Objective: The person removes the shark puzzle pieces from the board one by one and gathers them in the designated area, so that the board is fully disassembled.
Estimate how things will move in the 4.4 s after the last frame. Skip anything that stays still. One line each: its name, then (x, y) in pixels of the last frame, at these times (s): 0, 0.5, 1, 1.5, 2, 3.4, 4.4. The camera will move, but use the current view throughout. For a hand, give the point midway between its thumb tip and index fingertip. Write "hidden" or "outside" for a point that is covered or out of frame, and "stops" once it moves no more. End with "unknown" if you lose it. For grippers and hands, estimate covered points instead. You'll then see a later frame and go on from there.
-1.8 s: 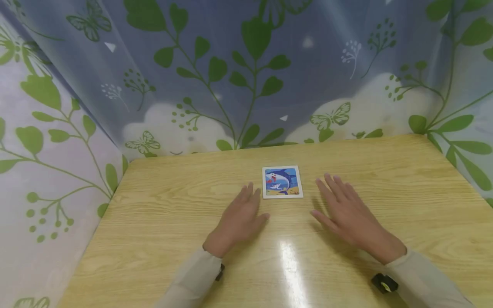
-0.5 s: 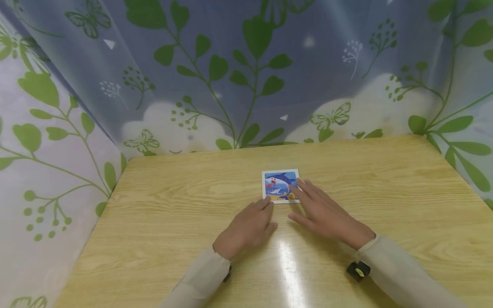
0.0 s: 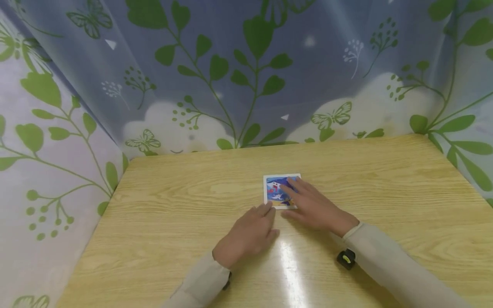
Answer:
left hand: (275, 215) (274, 215) (265, 191) (265, 182) stops

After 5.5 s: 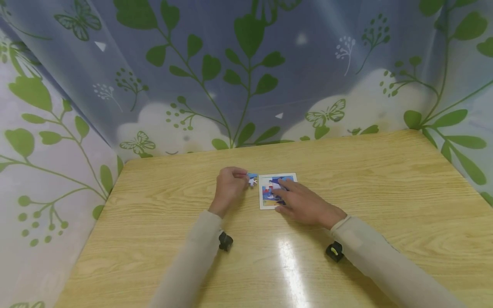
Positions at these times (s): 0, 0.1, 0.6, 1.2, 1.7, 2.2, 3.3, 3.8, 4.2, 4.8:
light blue and white corner puzzle piece: (252, 179) (247, 179) (229, 182) (214, 185) (213, 186) (213, 188) hidden (213, 187) stops
left hand: (248, 176) (244, 176) (227, 178) (213, 182) (211, 183) (210, 184) (246, 181) (261, 187) stops

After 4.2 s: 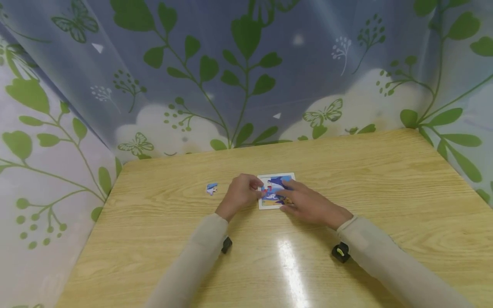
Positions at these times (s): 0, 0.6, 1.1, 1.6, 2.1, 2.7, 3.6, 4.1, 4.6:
red and blue edge puzzle piece: (267, 192) (266, 191) (266, 191) (267, 189) (265, 189) (256, 193) (228, 196) (212, 198) (210, 201)
left hand: (264, 189) (263, 188) (263, 188) (263, 186) (261, 184) (253, 186) (224, 189) (210, 193) (206, 194)

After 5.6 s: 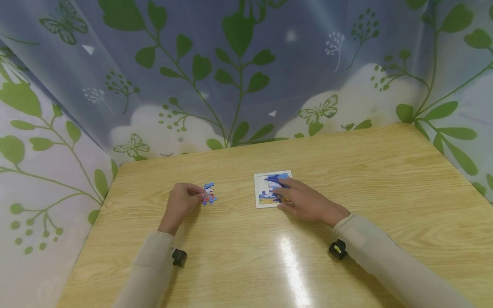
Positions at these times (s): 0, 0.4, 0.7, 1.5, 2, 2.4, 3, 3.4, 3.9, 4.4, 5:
yellow and blue corner puzzle piece: (264, 200) (264, 200) (264, 200) (264, 200) (264, 200) (264, 200) (264, 198) (264, 198) (254, 198) (235, 201) (213, 206)
left hand: (207, 193) (210, 189) (219, 187) (257, 191) (262, 196) (262, 196) (261, 195) (261, 192) (250, 193) (232, 196) (212, 200)

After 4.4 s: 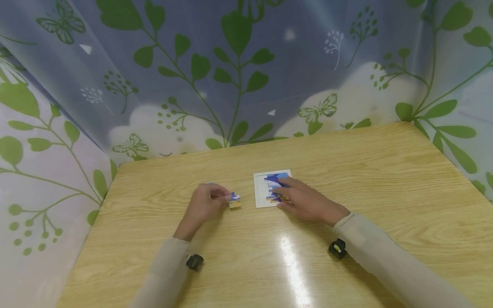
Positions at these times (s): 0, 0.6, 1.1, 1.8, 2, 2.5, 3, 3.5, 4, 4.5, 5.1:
yellow and blue corner puzzle piece: (234, 201) (213, 206) (207, 209) stops
left hand: (232, 195) (211, 200) (205, 203) (207, 206) (207, 205) (211, 199) (233, 188) (255, 182) (264, 180) stops

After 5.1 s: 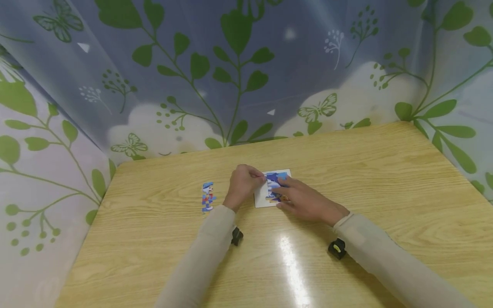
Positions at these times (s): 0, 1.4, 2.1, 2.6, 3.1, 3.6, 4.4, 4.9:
dark blue shark-fin puzzle piece: (272, 177) (244, 181) (224, 184) (222, 185) stops
left hand: (263, 178) (237, 181) (219, 184) (217, 186) (216, 185) (218, 184) (256, 182) (267, 184)

